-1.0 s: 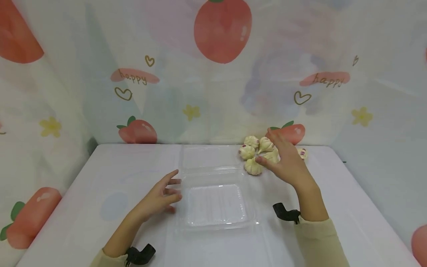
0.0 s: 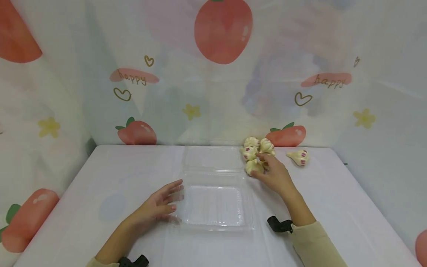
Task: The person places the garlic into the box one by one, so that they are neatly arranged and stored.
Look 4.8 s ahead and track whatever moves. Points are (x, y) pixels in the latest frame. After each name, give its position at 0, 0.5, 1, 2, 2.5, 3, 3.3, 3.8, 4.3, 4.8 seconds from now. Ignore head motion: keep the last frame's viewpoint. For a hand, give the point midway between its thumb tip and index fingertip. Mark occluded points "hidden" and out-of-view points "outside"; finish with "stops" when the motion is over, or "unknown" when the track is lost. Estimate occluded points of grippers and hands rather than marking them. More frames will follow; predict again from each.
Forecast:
white garlic bulb: (253, 168) (252, 169) (251, 172) (254, 162) (248, 163) (242, 167) (241, 167) (234, 171) (225, 181) (211, 194)
right hand: (261, 163) (258, 170) (256, 172) (262, 162) (255, 164) (248, 167) (248, 167) (242, 172) (231, 182) (216, 195)

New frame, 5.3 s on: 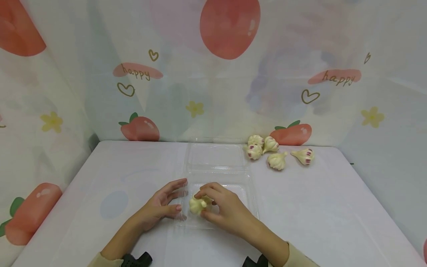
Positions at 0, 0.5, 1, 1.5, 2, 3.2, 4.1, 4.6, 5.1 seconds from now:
white garlic bulb: (199, 205) (195, 212) stops
right hand: (206, 206) (203, 209) (202, 210) (203, 204) (216, 187) (256, 156) (274, 149) (281, 151) (287, 153)

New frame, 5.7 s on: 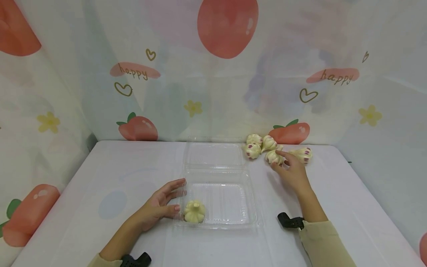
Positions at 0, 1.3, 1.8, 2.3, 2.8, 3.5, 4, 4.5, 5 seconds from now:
white garlic bulb: (274, 158) (262, 167) (263, 162) (262, 161) (259, 161) (254, 163) (249, 166) (242, 171) (236, 176)
right hand: (281, 157) (268, 164) (268, 160) (266, 159) (264, 159) (259, 163) (253, 167) (247, 172) (240, 178)

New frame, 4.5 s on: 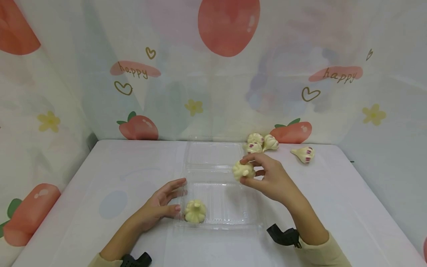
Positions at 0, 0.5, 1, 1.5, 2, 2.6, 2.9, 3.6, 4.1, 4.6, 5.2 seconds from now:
white garlic bulb: (244, 171) (237, 177) (229, 184) (223, 191) (216, 199) (217, 206) (217, 207) (216, 211) stops
right hand: (248, 172) (241, 178) (234, 185) (226, 192) (221, 200) (221, 206) (221, 207) (221, 210) (223, 203) (237, 186) (255, 167)

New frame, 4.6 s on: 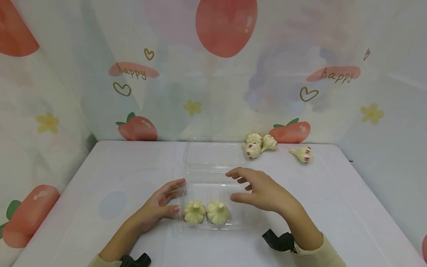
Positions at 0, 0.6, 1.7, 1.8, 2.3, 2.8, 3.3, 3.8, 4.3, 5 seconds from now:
purple-streaked garlic bulb: (303, 154) (303, 154) (303, 154) (303, 154) (303, 154) (303, 153) (299, 156) (290, 163) (289, 164) (273, 164)
right hand: (235, 186) (254, 167) (280, 151) (283, 150) (298, 149) (312, 149) (305, 153) (299, 157) (291, 163) (276, 162)

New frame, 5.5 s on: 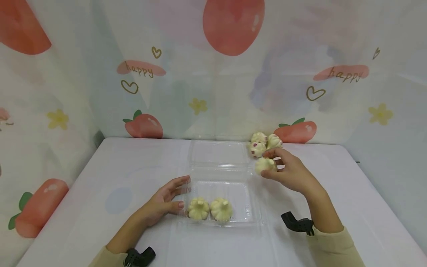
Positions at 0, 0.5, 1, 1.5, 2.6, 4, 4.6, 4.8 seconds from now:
purple-streaked garlic bulb: (266, 166) (255, 175) (247, 182) (243, 192) (240, 204) (241, 210) stops
right hand: (269, 164) (258, 176) (252, 183) (247, 193) (245, 206) (238, 203) (261, 162) (267, 143)

